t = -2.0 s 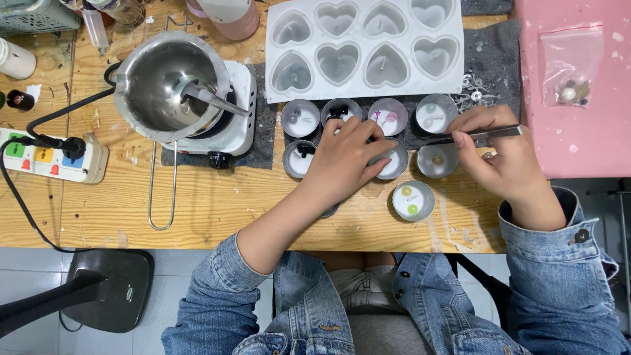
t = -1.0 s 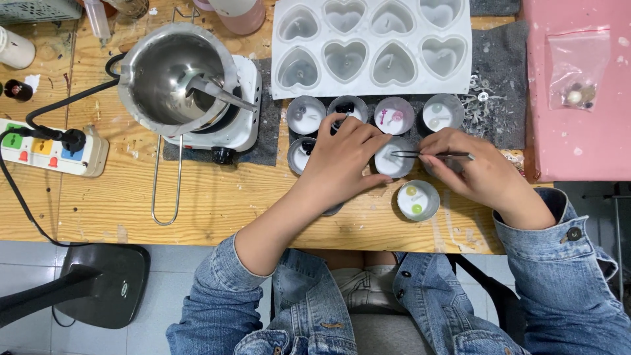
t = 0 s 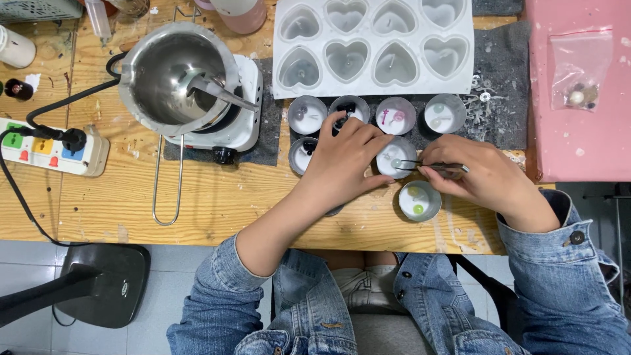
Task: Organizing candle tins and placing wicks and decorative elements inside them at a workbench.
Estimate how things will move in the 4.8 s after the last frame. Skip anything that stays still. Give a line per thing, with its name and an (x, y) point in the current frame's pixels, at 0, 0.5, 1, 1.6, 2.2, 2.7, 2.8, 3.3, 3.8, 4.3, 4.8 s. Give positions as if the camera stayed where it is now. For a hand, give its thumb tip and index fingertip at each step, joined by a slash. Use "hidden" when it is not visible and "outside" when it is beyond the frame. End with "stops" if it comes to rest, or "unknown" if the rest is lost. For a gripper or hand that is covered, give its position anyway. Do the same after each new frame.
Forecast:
metal tweezers: (431, 166) (429, 164) (430, 162) (452, 158) (457, 153) (467, 160) (459, 155) (453, 169) (455, 163) (454, 159) (448, 159)
candle tin with pale green beads: (396, 158) (396, 158) (396, 156) (401, 143) (401, 143) (401, 145) (401, 144) (401, 143) (404, 142) stops
left hand: (389, 184)/(390, 137) (387, 184)/(390, 137) (388, 185)/(389, 134) (402, 174)/(394, 115) (402, 174)/(395, 114) (400, 176)/(396, 117) (402, 175)/(396, 116) (403, 174)/(395, 115) (404, 172)/(397, 115) (407, 176)/(399, 115) (408, 179)/(401, 117)
right hand: (421, 174)/(427, 163) (420, 173)/(424, 161) (421, 170)/(425, 157) (441, 160)/(450, 150) (444, 156)/(455, 148) (459, 158)/(467, 151) (452, 156)/(461, 145) (445, 173)/(449, 161) (446, 166)/(451, 159) (442, 162)/(451, 152) (439, 163)/(445, 152)

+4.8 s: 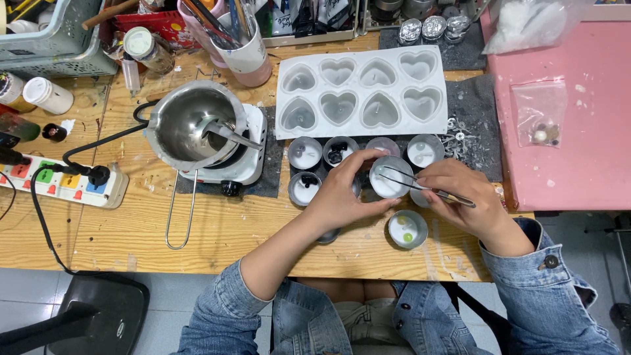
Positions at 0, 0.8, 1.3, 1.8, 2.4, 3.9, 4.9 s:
metal tweezers: (428, 188) (427, 189) (429, 190) (432, 190) (424, 196) (463, 182) (451, 150)
candle tin with pale green beads: (390, 177) (392, 178) (392, 176) (392, 176) (391, 176) (389, 178) (385, 199)
left hand: (394, 206)/(385, 152) (394, 206)/(386, 154) (392, 202)/(385, 152) (393, 202)/(385, 152) (391, 203)/(385, 152) (388, 204)/(384, 154) (363, 175)/(364, 150)
right hand: (421, 192)/(425, 182) (420, 192)/(424, 183) (425, 194)/(428, 186) (424, 192)/(432, 184) (417, 200)/(422, 190) (445, 180)/(454, 175) (447, 150)/(452, 144)

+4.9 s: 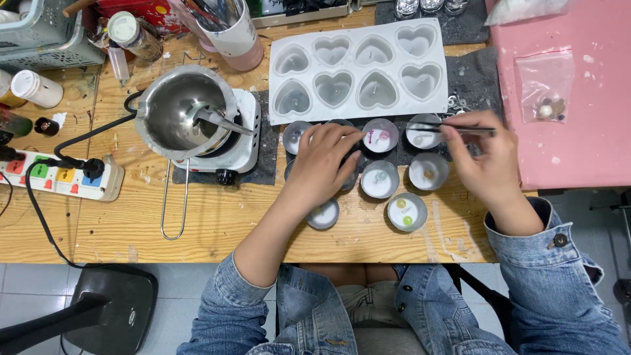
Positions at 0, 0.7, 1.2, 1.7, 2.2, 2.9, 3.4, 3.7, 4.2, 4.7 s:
metal tweezers: (452, 129) (424, 137) (463, 120) (476, 140) (487, 159) (467, 180) (472, 188) (475, 192) stops
metal spoon: (223, 122) (223, 122) (223, 122) (223, 122) (223, 122) (223, 122) (223, 122) (231, 138) (234, 146) (226, 120)
left hand: (360, 159)/(361, 133) (371, 159)/(373, 128) (339, 135)/(341, 114) (328, 159)/(325, 153) (314, 174)/(317, 167) (301, 186)/(303, 180) (217, 245)/(195, 237) (204, 215)/(170, 197) (211, 219)/(190, 198) (214, 217)/(192, 193)
right hand: (448, 130)/(454, 123) (420, 141)/(424, 132) (458, 121)/(467, 121) (499, 141)/(510, 141) (481, 165)/(495, 164) (461, 194)/(470, 190) (391, 187)/(390, 160) (280, 162)/(240, 128) (258, 162)/(239, 155) (238, 137)/(217, 126)

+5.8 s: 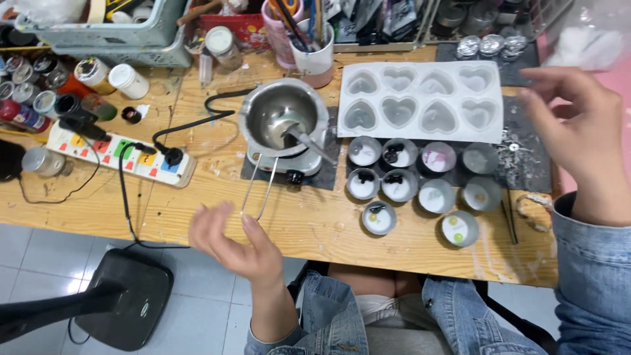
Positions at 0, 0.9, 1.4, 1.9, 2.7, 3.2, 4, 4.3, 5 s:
white silicone heart mold: (420, 99) (427, 103) (436, 98) (444, 92) (438, 94) (440, 90) (437, 92) stops
left hand: (247, 213)/(226, 201) (370, 93)/(354, 80) (352, 91)/(353, 85) (360, 79)/(360, 70) (352, 85)/(354, 80) (353, 89)/(352, 83) (364, 102)/(365, 84) (400, 121)/(405, 107) (406, 159)/(414, 147)
right hand: (522, 95)/(529, 74) (496, 98)/(499, 99) (506, 94)/(508, 95) (517, 86)/(519, 85) (504, 95)/(504, 95) (505, 96)/(503, 92) (502, 130)/(500, 118) (496, 131)/(498, 121) (511, 148)/(506, 138)

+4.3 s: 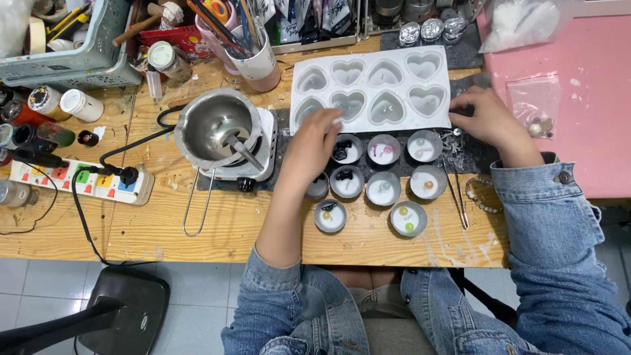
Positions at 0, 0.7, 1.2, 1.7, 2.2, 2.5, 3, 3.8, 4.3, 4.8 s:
left hand: (336, 125)/(340, 110) (341, 165)/(348, 152) (341, 164)/(343, 149) (315, 216)/(307, 198) (342, 234)/(319, 205) (343, 232)/(316, 197) (339, 231)/(322, 202) (353, 208)/(330, 179) (366, 204)/(346, 175) (379, 207)/(367, 183)
right hand: (449, 118)/(451, 107) (461, 136)/(456, 125) (486, 139)/(478, 126) (462, 202)/(466, 196) (402, 235)/(429, 205) (392, 229)/(430, 191) (380, 206)/(396, 171) (431, 202)/(447, 167) (479, 129)/(478, 127) (467, 119)/(474, 117)

